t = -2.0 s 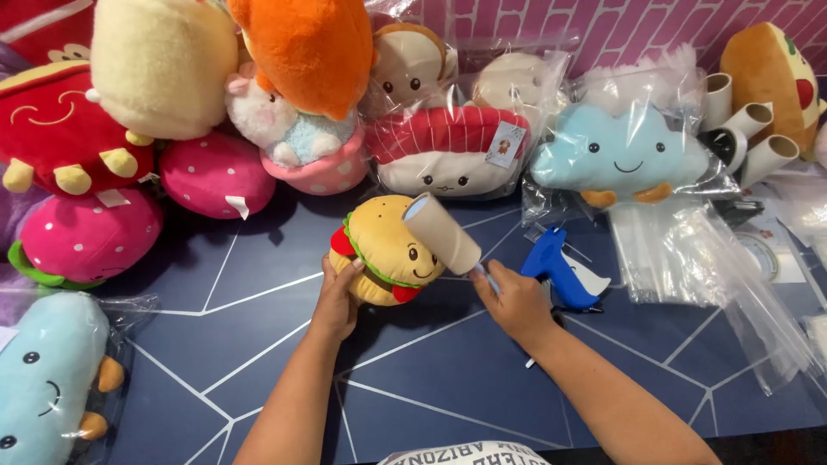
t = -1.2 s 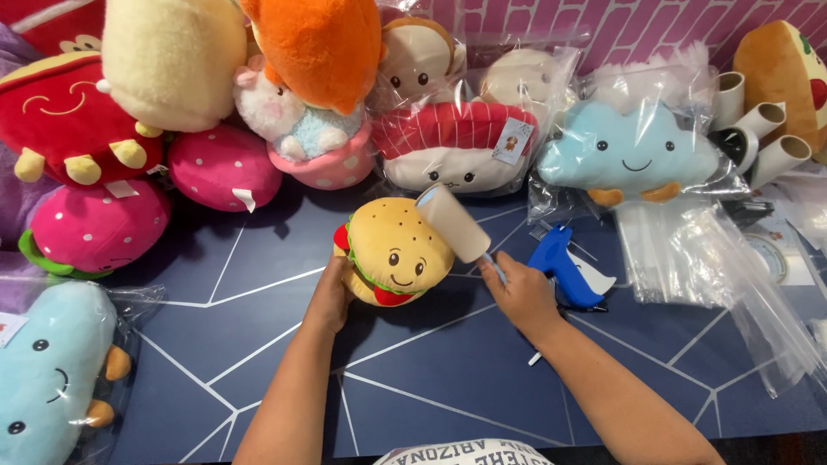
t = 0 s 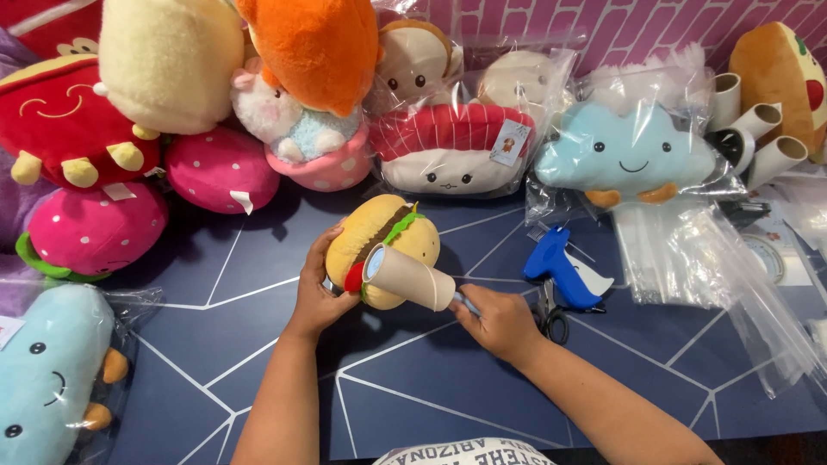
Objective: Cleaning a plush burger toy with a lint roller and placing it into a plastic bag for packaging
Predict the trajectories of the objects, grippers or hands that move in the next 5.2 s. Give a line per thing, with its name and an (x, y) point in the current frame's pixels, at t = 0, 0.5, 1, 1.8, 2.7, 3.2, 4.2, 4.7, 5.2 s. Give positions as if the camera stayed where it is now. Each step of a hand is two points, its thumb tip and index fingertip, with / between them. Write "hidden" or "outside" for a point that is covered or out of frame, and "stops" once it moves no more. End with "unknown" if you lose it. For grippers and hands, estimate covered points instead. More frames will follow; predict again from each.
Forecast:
plush burger toy: (382, 248) (382, 245) (388, 256) (375, 256) (365, 243) (373, 243) (384, 248) (385, 247) (386, 239)
lint roller with blue handle: (421, 284) (417, 291) (432, 265) (444, 245) (448, 249) (449, 243) (437, 262) (428, 270) (411, 289)
left hand: (368, 286)/(341, 230) (366, 284)/(336, 226) (353, 277)/(341, 226) (347, 267)/(340, 230) (296, 238)/(324, 221) (381, 278)/(319, 214) (395, 285)/(343, 225) (389, 278)/(338, 227) (349, 250)/(329, 231)
right hand: (454, 304)/(462, 300) (448, 308)/(456, 301) (460, 293)/(468, 287) (466, 276)/(468, 296) (467, 273)/(465, 302) (467, 280)/(465, 304) (465, 297)/(476, 292) (455, 299)/(466, 295) (442, 309)/(453, 298)

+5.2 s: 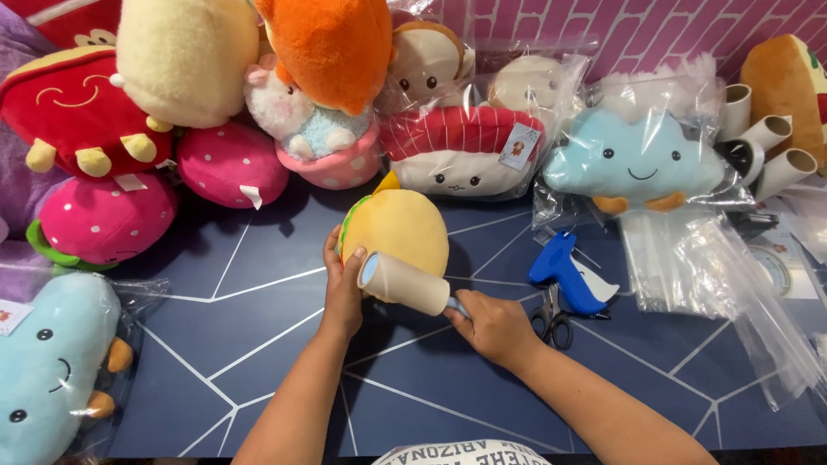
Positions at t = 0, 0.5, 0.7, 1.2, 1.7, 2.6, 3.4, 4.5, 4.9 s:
plush burger toy: (394, 239) (380, 230) (375, 233) (375, 236) (382, 239) (377, 236) (397, 245) stops
lint roller with blue handle: (417, 289) (423, 280) (451, 243) (450, 243) (458, 237) (448, 246) (476, 232) (454, 263) (448, 267)
left hand: (357, 249)/(337, 229) (339, 233)/(333, 222) (333, 233)/(332, 222) (362, 248)/(334, 228) (375, 273)/(329, 212) (404, 287)/(335, 219) (411, 311)/(404, 269) (373, 255)/(363, 224) (388, 262)/(330, 231)
right hand: (448, 310)/(459, 300) (452, 306)/(466, 302) (465, 281)/(478, 292) (463, 278)/(470, 296) (473, 273)/(469, 297) (470, 281)/(472, 283) (492, 265)/(492, 291) (484, 284)/(487, 276) (478, 287)/(481, 287)

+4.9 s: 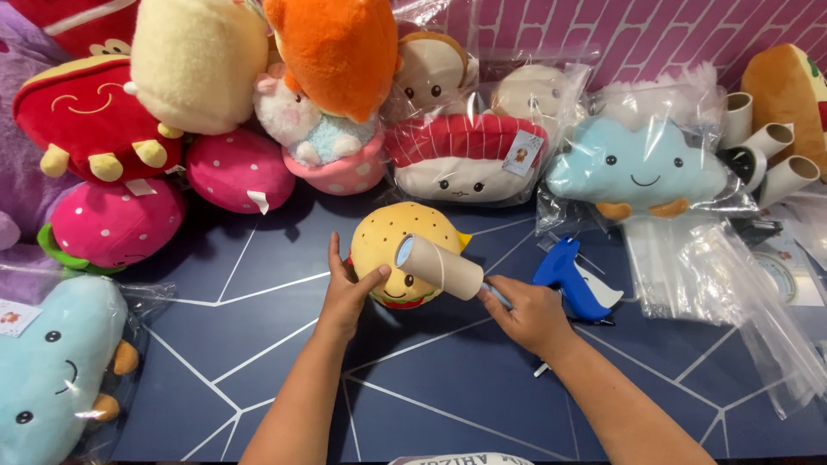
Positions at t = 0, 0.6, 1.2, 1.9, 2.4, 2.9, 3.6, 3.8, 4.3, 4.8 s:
plush burger toy: (404, 254) (408, 266) (410, 259) (401, 259) (412, 259) (413, 254) (411, 251) (411, 251) (410, 230) (399, 235)
lint roller with blue handle: (452, 273) (467, 243) (438, 292) (457, 244) (438, 281) (417, 305) (423, 297) (435, 271) (471, 231) (460, 237)
left hand: (392, 267)/(335, 236) (416, 306)/(343, 225) (419, 307)/(347, 227) (416, 302)/(358, 225) (429, 309)/(348, 223) (420, 310)/(346, 227) (418, 311)/(362, 221) (408, 306)/(362, 224) (398, 284)/(364, 245) (409, 287)/(369, 242)
right hand: (482, 293)/(485, 293) (492, 280)/(499, 285) (470, 310)/(478, 298) (485, 279)/(489, 271) (473, 302)/(482, 289) (455, 321)/(468, 303) (462, 314)/(471, 297) (469, 295)/(476, 280) (491, 266)/(495, 268) (475, 272)/(486, 289)

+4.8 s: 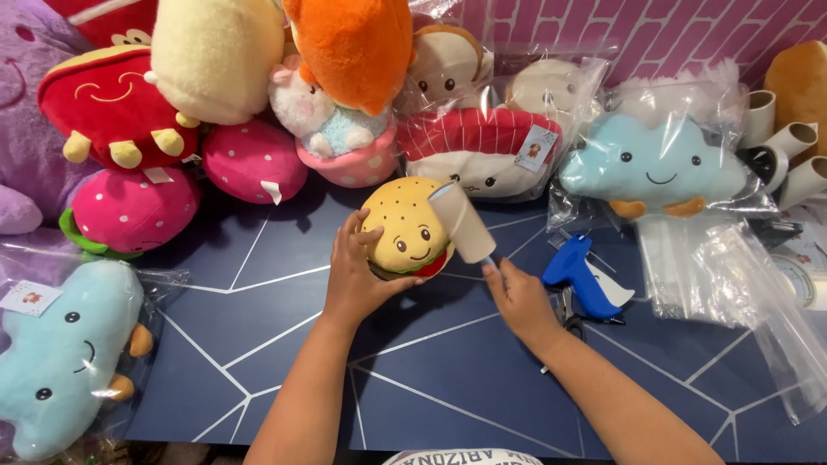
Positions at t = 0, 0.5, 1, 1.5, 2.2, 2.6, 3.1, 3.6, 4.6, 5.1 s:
plush burger toy: (408, 229) (408, 232) (410, 233) (414, 243) (417, 238) (424, 230) (427, 224) stops
lint roller with blue handle: (469, 232) (467, 241) (468, 242) (457, 260) (468, 245) (459, 250) (436, 276) (447, 258) (466, 241) (442, 267)
left hand: (417, 282)/(378, 235) (397, 277)/(389, 223) (408, 255)/(387, 233) (397, 267)/(392, 218) (395, 240)/(401, 210) (389, 235)/(394, 210) (393, 240)/(397, 214) stops
right hand: (483, 268)/(494, 286) (481, 277)/(488, 297) (486, 272)/(492, 298) (483, 292)/(491, 300) (480, 284)/(489, 288) (479, 289)/(489, 290) (463, 307)/(479, 296) (473, 294)/(491, 288) (484, 282)/(501, 283) (469, 301)/(484, 295)

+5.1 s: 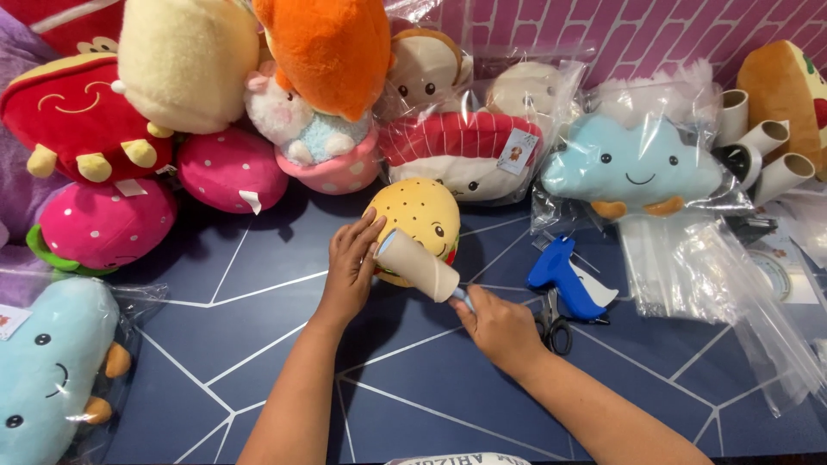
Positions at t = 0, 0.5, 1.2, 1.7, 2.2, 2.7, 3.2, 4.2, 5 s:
plush burger toy: (413, 229) (409, 231) (383, 253) (385, 253) (387, 252) (386, 247) (386, 248) (385, 246) (386, 241)
lint roller with blue handle: (428, 273) (478, 228) (426, 282) (426, 288) (462, 241) (450, 255) (439, 268) (452, 255) (432, 278)
left hand: (375, 245)/(384, 220) (370, 236)/(349, 221) (367, 257)/(347, 221) (366, 256)/(349, 217) (363, 252)/(340, 234) (371, 255)/(345, 239) (355, 250)/(346, 224) (356, 249)/(362, 240) (368, 256)/(359, 238)
right hand: (456, 305)/(471, 299) (492, 259)/(483, 282) (458, 306)/(466, 296) (456, 311)/(470, 311) (478, 277)/(496, 297) (469, 294)/(487, 299) (463, 302)/(479, 304) (471, 288)/(478, 301) (460, 302)/(466, 303)

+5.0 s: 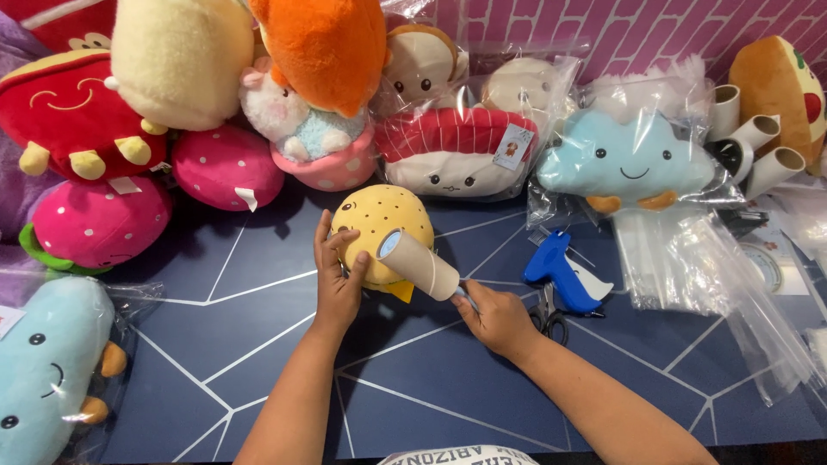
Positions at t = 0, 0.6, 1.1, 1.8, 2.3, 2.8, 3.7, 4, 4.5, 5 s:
plush burger toy: (382, 236) (382, 236) (383, 236) (380, 234) (371, 231) (370, 229) (371, 224) (371, 223) (369, 225) (375, 237)
lint roller with blue handle: (429, 273) (424, 273) (435, 256) (436, 255) (447, 239) (432, 257) (449, 243) (428, 261) (432, 251) (435, 258)
left hand: (364, 251)/(355, 234) (380, 263)/(349, 230) (373, 257)/(345, 223) (375, 257)/(346, 218) (368, 256)/(347, 230) (352, 254)/(350, 229) (342, 249)/(346, 224) (342, 249)/(348, 231) (363, 244)/(338, 225) (358, 252)/(350, 223)
right hand: (457, 296)/(463, 298) (451, 297)/(458, 295) (459, 289)/(465, 292) (459, 286)/(467, 295) (467, 273)/(474, 290) (456, 286)/(463, 293) (467, 275)/(469, 291) (452, 291)/(457, 293) (453, 286)/(464, 293) (459, 293)/(462, 291)

